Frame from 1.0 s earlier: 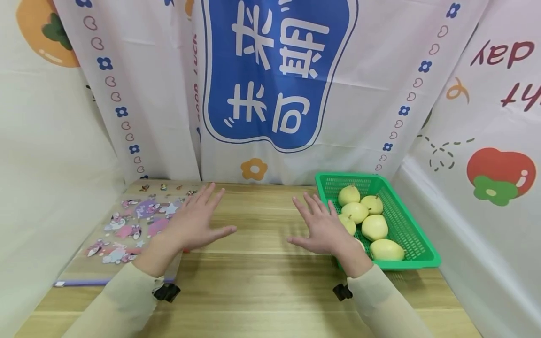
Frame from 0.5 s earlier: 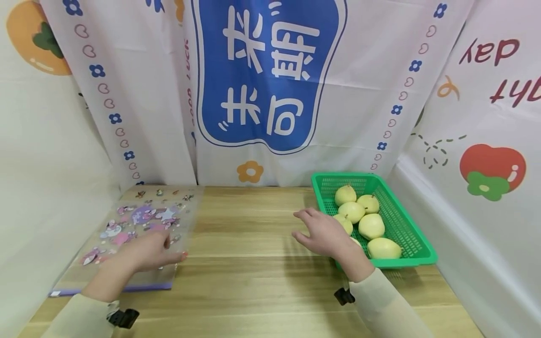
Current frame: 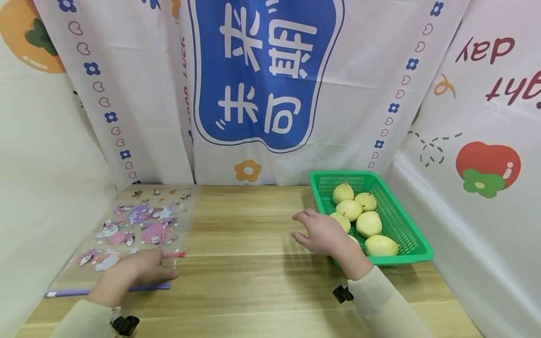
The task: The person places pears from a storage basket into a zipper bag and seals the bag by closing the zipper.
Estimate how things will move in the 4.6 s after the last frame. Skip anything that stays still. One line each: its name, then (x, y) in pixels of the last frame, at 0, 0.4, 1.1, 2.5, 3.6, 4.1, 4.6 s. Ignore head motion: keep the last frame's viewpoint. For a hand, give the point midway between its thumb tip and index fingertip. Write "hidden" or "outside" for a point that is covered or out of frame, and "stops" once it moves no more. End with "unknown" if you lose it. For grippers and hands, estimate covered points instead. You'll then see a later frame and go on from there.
clear zipper bag with purple zip: (123, 240) (124, 240) (170, 253) (246, 236) stops
left hand: (165, 270) (163, 266) (201, 222) (243, 187) (259, 204) (258, 202) (258, 199)
right hand: (285, 226) (284, 227) (279, 221) (263, 228) (258, 216) (258, 210) (263, 207)

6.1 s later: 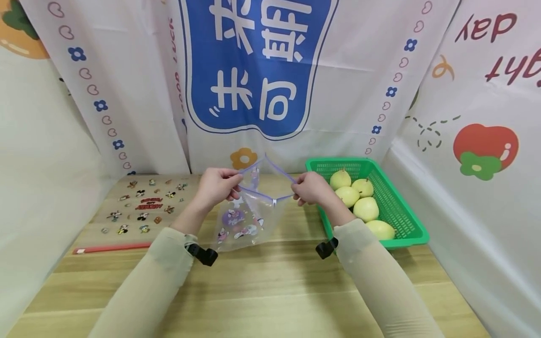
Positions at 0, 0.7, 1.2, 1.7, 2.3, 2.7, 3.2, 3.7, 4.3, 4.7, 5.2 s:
yellow pear: (335, 211) (335, 211) (335, 211) (335, 211) (333, 212) (334, 211) (332, 174) (299, 158) (267, 186) (264, 199) (252, 205)
right hand: (285, 187) (286, 180) (315, 170) (323, 195) (332, 202) (335, 201) (338, 168) (310, 154) (271, 177) (260, 190) (252, 187)

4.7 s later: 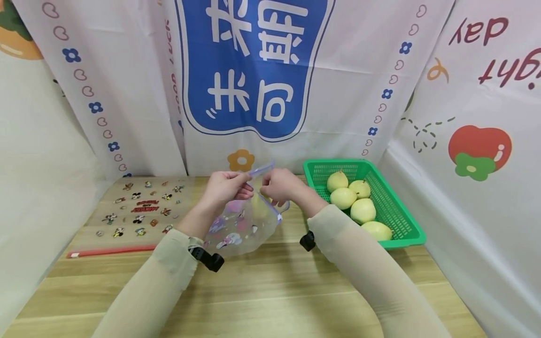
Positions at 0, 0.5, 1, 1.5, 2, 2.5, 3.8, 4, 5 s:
yellow pear: (261, 201) (249, 206) (241, 214) (242, 216) stops
yellow pear: (339, 232) (339, 232) (339, 232) (339, 232) (339, 232) (339, 232) (337, 231) (338, 231) (338, 175)
left hand: (243, 178) (242, 174) (234, 168) (229, 171) (229, 173) (229, 174) stops
right hand: (258, 192) (249, 188) (244, 187) (263, 179) (298, 173) (319, 189) (325, 232) (327, 231) (329, 174)

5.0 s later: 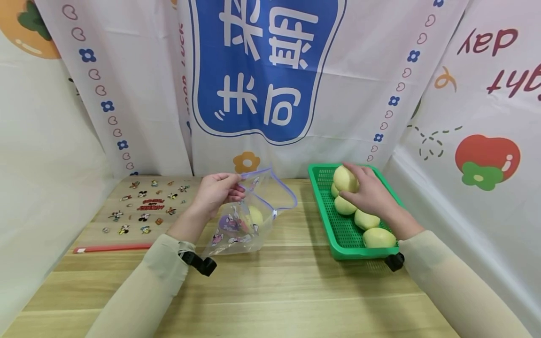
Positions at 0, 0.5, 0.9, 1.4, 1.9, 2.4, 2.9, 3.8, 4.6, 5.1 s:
yellow pear: (251, 220) (251, 219) (251, 220) (251, 220) (246, 221) (244, 220) (238, 219) stops
yellow pear: (345, 179) (326, 169) (307, 164) (283, 172) (269, 185) (266, 190) (257, 194) (255, 207) (258, 210) (259, 210)
left hand: (234, 179) (235, 180) (235, 180) (236, 179) (237, 179) (243, 177) (245, 172) (236, 170) (232, 172) (231, 173)
right hand: (335, 178) (315, 166) (296, 163) (271, 171) (261, 184) (255, 188) (247, 191) (259, 189) (315, 172) (338, 187)

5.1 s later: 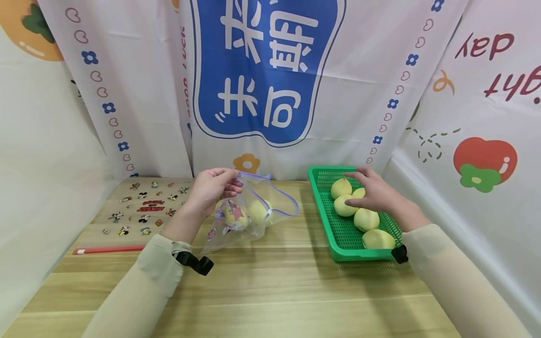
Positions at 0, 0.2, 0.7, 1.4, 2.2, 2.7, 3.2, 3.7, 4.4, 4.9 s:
yellow pear: (378, 240) (378, 240) (378, 240) (376, 240) (366, 227) (353, 187) (336, 170) (307, 168) (263, 198) (241, 231)
right hand: (338, 188) (341, 199) (355, 229) (362, 240) (354, 226) (344, 187) (329, 172) (300, 171) (254, 196) (262, 182)

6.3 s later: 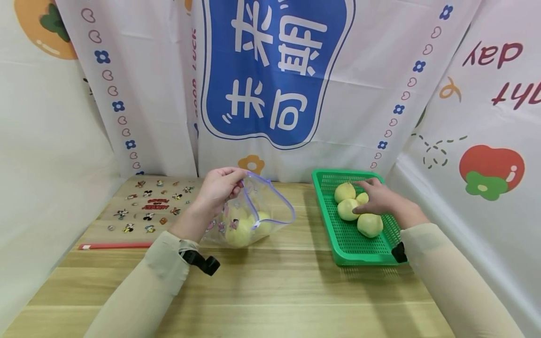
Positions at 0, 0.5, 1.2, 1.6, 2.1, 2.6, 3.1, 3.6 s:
yellow pear: (348, 209) (348, 209) (345, 210) (344, 211) (345, 197) (344, 170) (332, 165) (301, 173)
right hand: (344, 196) (338, 205) (336, 210) (336, 209) (336, 196) (336, 170) (324, 166) (293, 177)

